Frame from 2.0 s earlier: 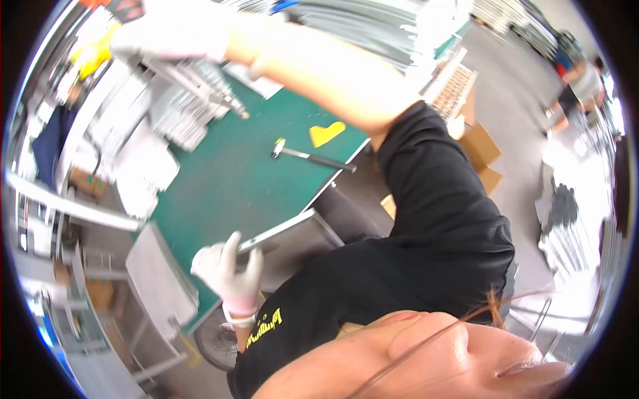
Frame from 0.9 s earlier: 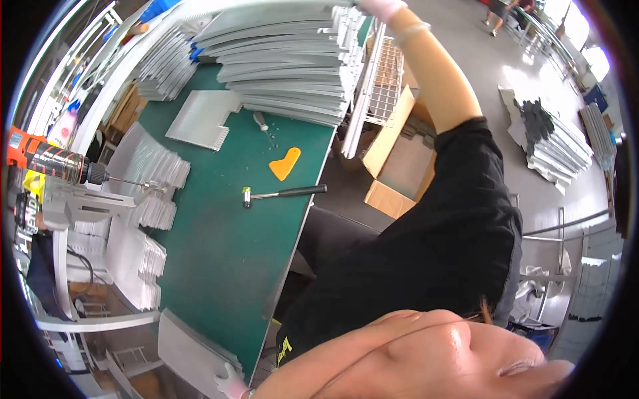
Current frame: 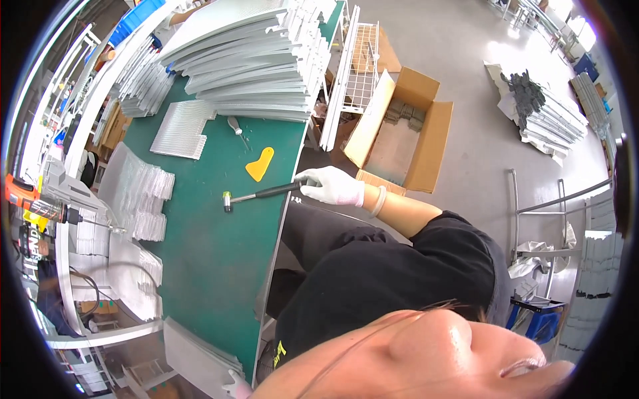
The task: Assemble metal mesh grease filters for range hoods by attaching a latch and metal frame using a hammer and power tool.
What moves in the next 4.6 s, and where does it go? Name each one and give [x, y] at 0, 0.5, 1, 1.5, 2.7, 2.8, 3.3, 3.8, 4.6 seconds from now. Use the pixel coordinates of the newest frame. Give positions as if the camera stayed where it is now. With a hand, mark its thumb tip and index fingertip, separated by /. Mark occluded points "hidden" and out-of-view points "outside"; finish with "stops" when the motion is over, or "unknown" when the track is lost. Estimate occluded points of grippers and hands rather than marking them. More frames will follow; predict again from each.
fine notched mesh sheet: [200, 361] [200, 359] [192, 357] [220, 293] [216, 280] [217, 278] [206, 291] stops
fine notched mesh sheet: hidden hidden hidden hidden [133, 278] [133, 278] [201, 283] [205, 282] [205, 291]
fine notched mesh sheet: hidden hidden hidden hidden hidden hidden hidden [197, 317] [199, 363]
left hand: [250, 375]/[221, 388] outside [254, 383]/[234, 386] [269, 293]/[241, 289] [109, 303]/[109, 294] [118, 309]/[117, 303] [226, 320]/[210, 326] [214, 337]/[217, 323] [229, 322]/[216, 315]
right hand: [305, 190]/[299, 179] [304, 211]/[296, 202] [266, 259]/[249, 257] [253, 244]/[236, 237] [243, 258]/[226, 250] [243, 257]/[227, 249] [228, 256]/[220, 238] [213, 260]/[196, 239] [219, 319]/[196, 304]

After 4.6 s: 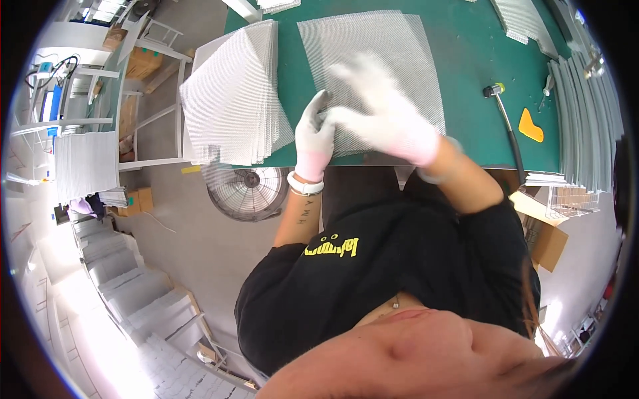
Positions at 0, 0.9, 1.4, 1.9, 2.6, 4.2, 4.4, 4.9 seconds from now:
fine notched mesh sheet: [364, 72] [378, 78] [377, 78] [381, 74] [401, 73] stops
left hand: [325, 116]/[322, 91] [351, 113]/[325, 88] [350, 113]/[327, 87] [358, 113]/[341, 86] [376, 122]/[351, 83] outside outside outside
right hand: [342, 111]/[344, 67] [423, 109]/[443, 75] [423, 107]/[433, 78] [477, 9]/outside unknown

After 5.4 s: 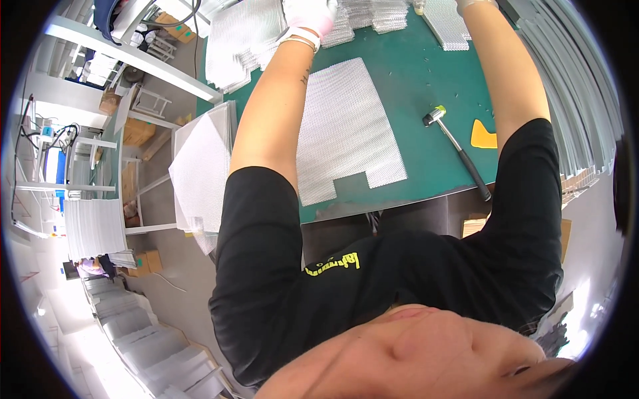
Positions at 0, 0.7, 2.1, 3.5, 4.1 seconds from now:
fine notched mesh sheet: [203, 180] [203, 180] [203, 180] [240, 164] [329, 131]
coarse notched mesh sheet: hidden [384, 78] [337, 129] [314, 144] hidden
left hand: [333, 1]/outside [273, 93]/[316, 77] [321, 167]/[288, 149] [233, 192]/[255, 168] [317, 160]/[284, 140]
right hand: outside [461, 88]/[460, 57] [389, 154]/[389, 131] [331, 133]/[319, 109] [390, 141]/[390, 109]

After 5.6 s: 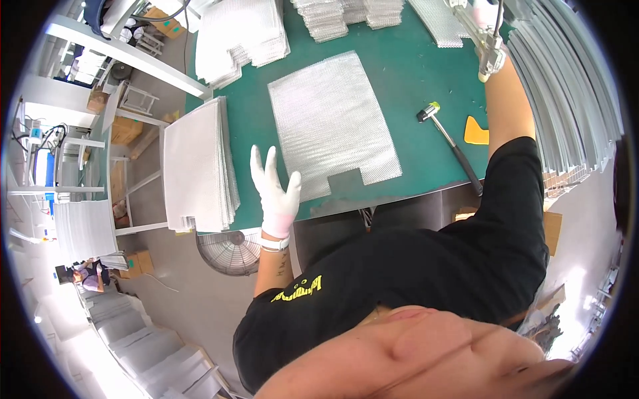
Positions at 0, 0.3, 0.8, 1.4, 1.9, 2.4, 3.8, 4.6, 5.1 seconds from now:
coarse notched mesh sheet: [439, 20] [438, 15] [445, 16] [326, 45] [337, 85] [324, 114] [348, 128] hidden hidden
left hand: [298, 175]/[272, 148] [316, 171]/[302, 145] [347, 171]/[344, 145] [344, 105]/[335, 79] [316, 122]/[314, 101] [291, 162]/[280, 134] [299, 166]/[282, 141] [461, 170]/[480, 134] [438, 156]/[447, 109]
right hand: outside outside outside [372, 138]/[413, 76] [350, 118]/[348, 116] [408, 130]/[416, 91] [393, 173]/[399, 153] [506, 238]/[507, 245] [521, 228]/[526, 239]

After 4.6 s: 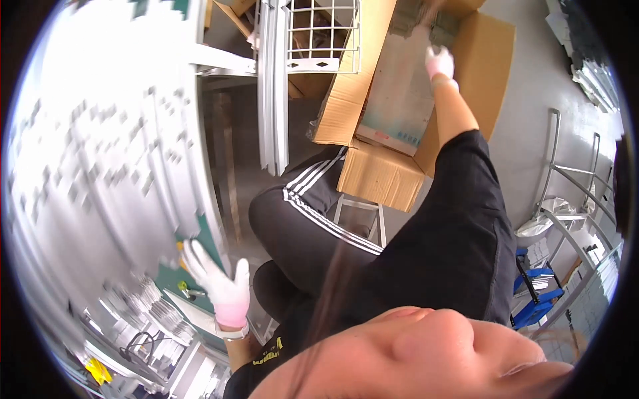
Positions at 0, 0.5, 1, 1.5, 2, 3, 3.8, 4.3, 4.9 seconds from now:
stack of grey plastic latches: hidden hidden [422, 26] [439, 49] [264, 269] hidden hidden hidden [147, 261]
stack of grey plastic latches: hidden hidden [441, 28] [441, 28] [441, 28] [441, 28] [441, 25] [432, 29] [417, 97]
left hand: [238, 263]/[191, 243] [223, 292]/[179, 277] [221, 288]/[180, 272] [225, 270]/[186, 248] [281, 307]/[287, 311] [157, 259]/[141, 265] unknown
right hand: [427, 48]/[440, 47] [421, 14]/[441, 9] [413, 29]/[430, 10] [423, 50]/[442, 33] [273, 295]/[253, 252] [433, 65]/[432, 54] [448, 29]/[448, 13] [434, 38]/[438, 19] [407, 104]/[423, 83]

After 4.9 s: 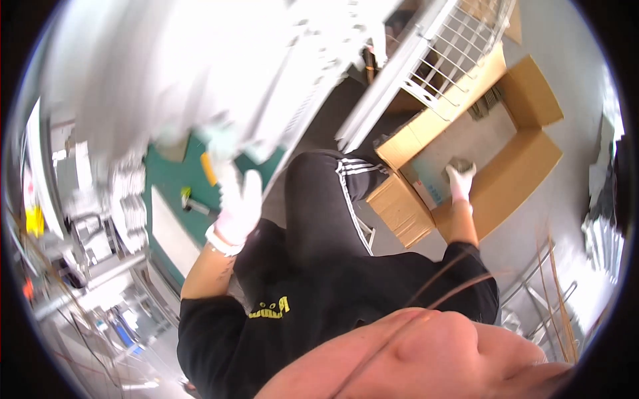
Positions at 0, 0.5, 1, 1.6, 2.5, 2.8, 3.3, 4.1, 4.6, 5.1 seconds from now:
coarse notched mesh sheet: [172, 231] [172, 231] [172, 231] [192, 243] [205, 245] [205, 250] [205, 250] [216, 251] [220, 256] [221, 257]
stack of grey plastic latches: [460, 166] [215, 221] [196, 165] [170, 232] stops
grey plastic latch: hidden hidden hidden [212, 167] [248, 273] [247, 273] [244, 275] [259, 259] [266, 271] [267, 270]
left hand: [251, 180]/[232, 155] [238, 221]/[222, 197] [172, 183]/[164, 172] [216, 281]/[206, 273] [236, 279]/[245, 275] [241, 277]/[251, 272] [239, 286]/[252, 277] [239, 262]/[222, 244] [246, 270]/[231, 252] [245, 272]/[230, 255]
right hand: [450, 166]/[470, 159] [235, 206]/[258, 151] [230, 154]/[227, 126] [216, 170]/[210, 164] [247, 274]/[250, 272] [246, 274]/[248, 267] [244, 266]/[252, 263] [251, 251]/[253, 251] [255, 260]/[259, 263] [259, 254]/[264, 263]

